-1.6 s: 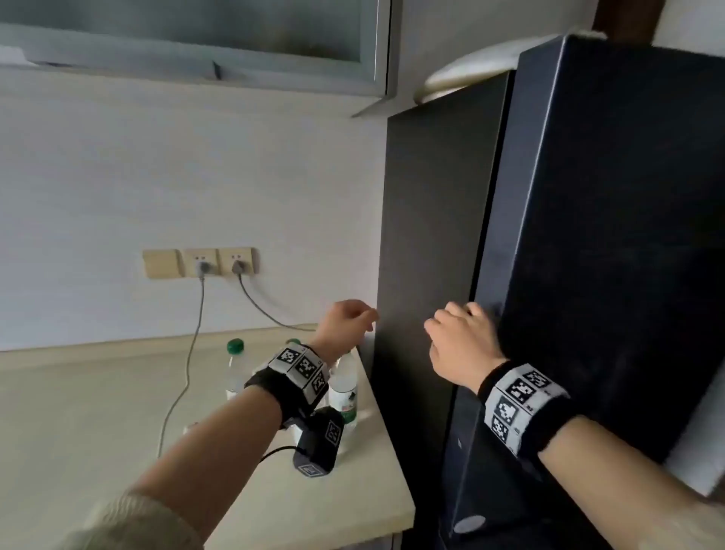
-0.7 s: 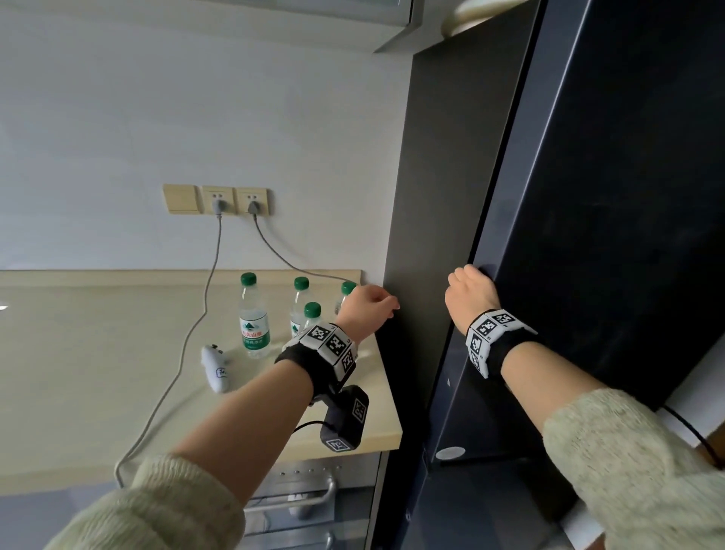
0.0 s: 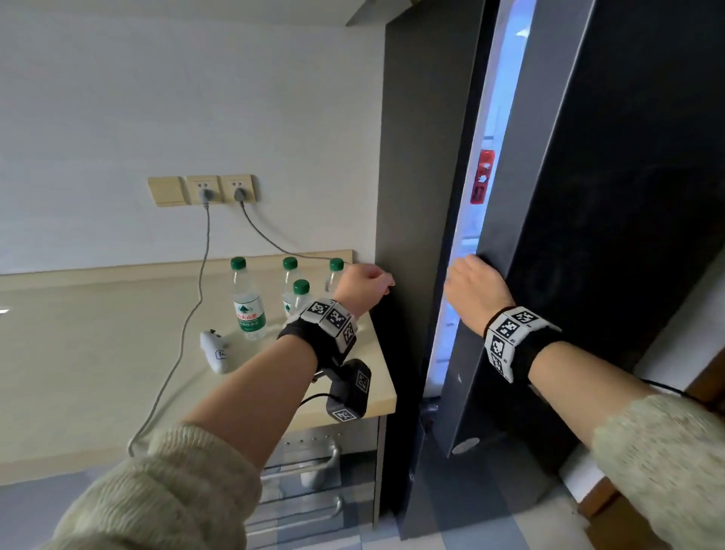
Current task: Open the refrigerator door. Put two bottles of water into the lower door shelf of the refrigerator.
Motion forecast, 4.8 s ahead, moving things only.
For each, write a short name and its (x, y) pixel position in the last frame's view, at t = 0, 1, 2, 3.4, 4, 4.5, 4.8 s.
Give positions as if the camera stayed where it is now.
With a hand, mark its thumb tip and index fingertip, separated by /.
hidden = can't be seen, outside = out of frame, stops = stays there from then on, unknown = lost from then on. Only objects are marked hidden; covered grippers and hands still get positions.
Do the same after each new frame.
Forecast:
black refrigerator door: (589, 215) outside stops
green-capped water bottle: (301, 308) (301, 308) (287, 308) (290, 270) (297, 277) (326, 306) (384, 306)
green-capped water bottle: (334, 284) (334, 284) (334, 284) (335, 293) (343, 302) (385, 322) (452, 314)
left hand: (389, 276)/(393, 287) (363, 293)/(368, 305) (283, 309)/(291, 297) (306, 294)/(295, 276) (315, 302)/(305, 284) (345, 339)/(341, 316) (401, 346)/(399, 315)
right hand: (457, 289)/(454, 289) (408, 322)/(410, 327) (284, 286)/(301, 283) (329, 311)/(331, 303) (332, 321)/(343, 306) (372, 331)/(387, 315) (432, 318)/(452, 307)

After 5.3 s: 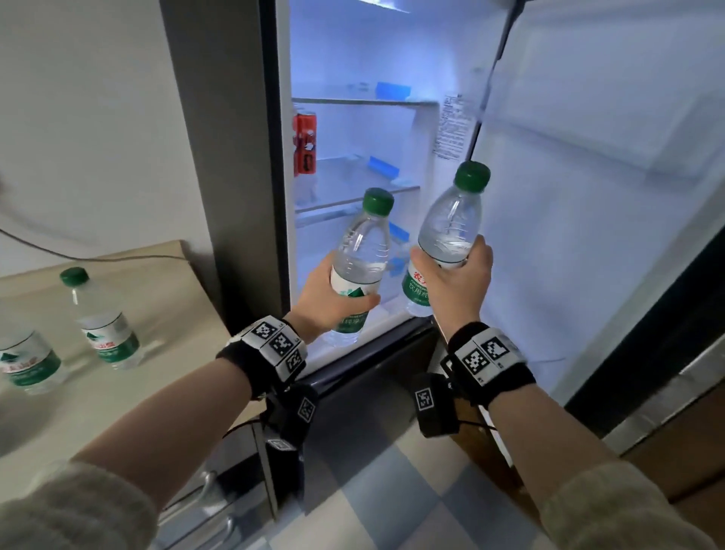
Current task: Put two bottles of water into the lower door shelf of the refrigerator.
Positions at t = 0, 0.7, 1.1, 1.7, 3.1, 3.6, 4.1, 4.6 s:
green-capped water bottle: (358, 270) (446, 208) (477, 201) (520, 193) (526, 229) (523, 247) (524, 256) (517, 264)
green-capped water bottle: (443, 242) (510, 251) (542, 258) (564, 272) (562, 302) (569, 310) stops
left hand: (375, 301)/(360, 268) (457, 239)/(446, 214) (488, 228)/(477, 206) (527, 221)/(519, 194) (517, 246)/(527, 219) (509, 255)/(533, 239) (509, 273)/(533, 252) (501, 282)/(527, 262)
right hand: (412, 250)/(445, 243) (479, 254)/(521, 247) (510, 263)/(551, 256) (546, 281)/(572, 269) (557, 307)/(570, 294) (601, 263)/(574, 277) (555, 271)/(553, 274) (548, 273)/(546, 284)

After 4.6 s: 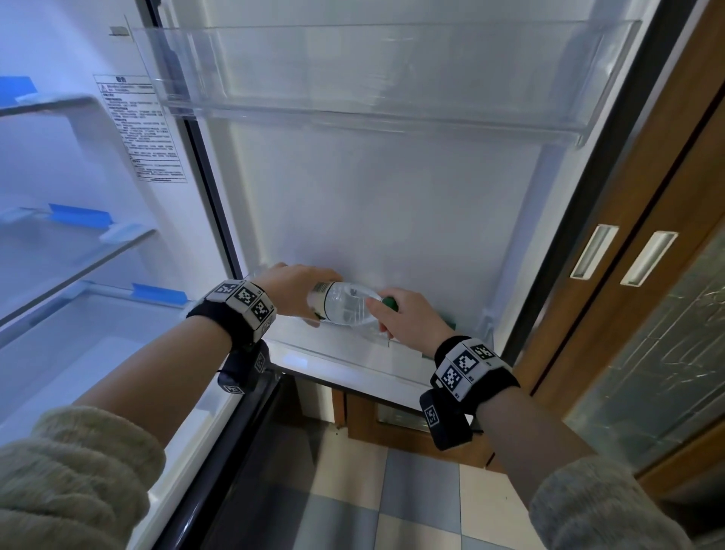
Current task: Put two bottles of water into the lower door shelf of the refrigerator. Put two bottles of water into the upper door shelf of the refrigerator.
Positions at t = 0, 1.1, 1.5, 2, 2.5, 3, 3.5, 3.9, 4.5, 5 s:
green-capped water bottle: (326, 302) (320, 317) (320, 319) (313, 328) (316, 316) stops
left hand: (321, 324)/(339, 282) (338, 300)/(341, 302) (341, 299)/(332, 307) (355, 316)/(323, 312) (358, 309)/(325, 312) (327, 294)/(318, 290) (219, 319)/(218, 345) outside unknown
right hand: (366, 297)/(369, 307) (363, 321)/(374, 334) (377, 297)/(391, 329) (396, 298)/(405, 321) (399, 296)/(407, 316) (397, 295)/(404, 309) (239, 354)/(254, 360) outside unknown

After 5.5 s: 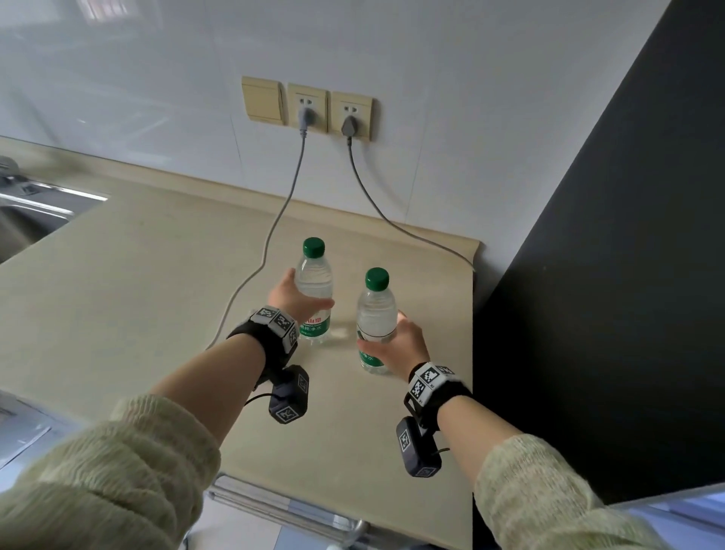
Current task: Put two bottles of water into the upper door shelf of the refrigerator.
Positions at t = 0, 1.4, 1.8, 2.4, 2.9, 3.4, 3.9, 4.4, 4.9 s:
right hand: (357, 345)/(374, 328) outside unknown

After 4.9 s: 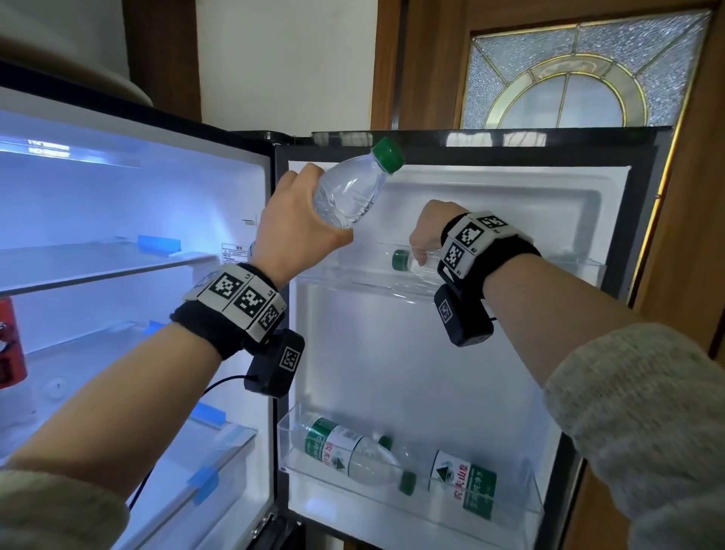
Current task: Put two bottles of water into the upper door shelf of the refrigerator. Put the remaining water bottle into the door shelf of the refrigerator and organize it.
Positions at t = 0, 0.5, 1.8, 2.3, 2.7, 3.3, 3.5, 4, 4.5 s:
green-capped water bottle: (332, 204) (347, 197) (372, 226) (379, 234) (367, 252) (370, 258) stops
left hand: (350, 232)/(325, 193) (350, 221)/(347, 176) (380, 247)/(398, 195) (383, 199)/(394, 210) (390, 221)/(393, 233) (383, 225)/(380, 241) (376, 222)/(371, 240) (361, 262)/(371, 258) (346, 385)/(358, 377)
right hand: (424, 255)/(427, 250) (439, 169)/(415, 195) (440, 177)/(427, 200) (439, 194)/(439, 219) (432, 236)/(435, 247) (429, 235)/(440, 244) (432, 219)/(445, 235) (365, 262)/(363, 275) (366, 391)/(363, 398)

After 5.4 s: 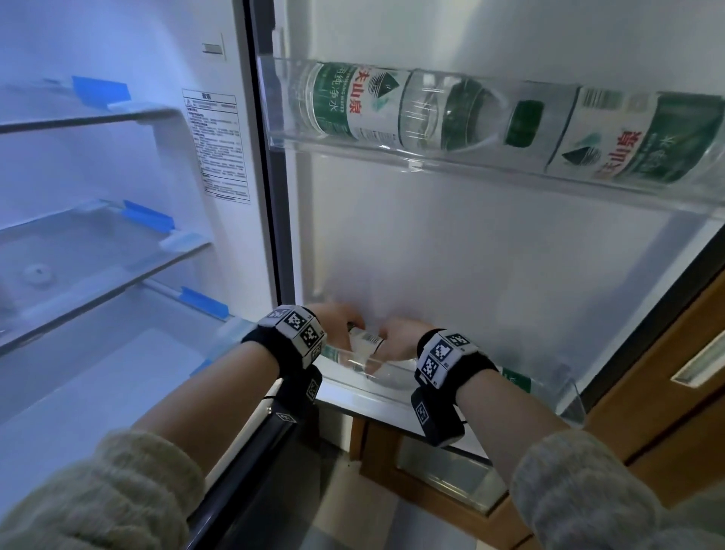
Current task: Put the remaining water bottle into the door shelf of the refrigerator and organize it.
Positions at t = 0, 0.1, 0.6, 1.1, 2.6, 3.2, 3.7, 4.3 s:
green-capped water bottle: (362, 352) (364, 350) (367, 318) (355, 298) stops
green-capped water bottle: (493, 376) (493, 376) (493, 376) (493, 376) (476, 372) (442, 314) (415, 315) (411, 307)
left hand: (351, 355)/(360, 336) (350, 365)/(363, 337) (379, 343)/(382, 293) (368, 329)/(368, 300) (370, 349)/(357, 356) (425, 353)/(412, 320) (424, 317)/(408, 297) (403, 342)/(382, 353)
right hand: (364, 365)/(379, 353) (367, 368)/(383, 352) (377, 300)/(381, 282) (351, 266)/(373, 257) (407, 357)/(416, 357) (422, 273)/(432, 261) (422, 254)/(440, 248) (387, 323)/(407, 330)

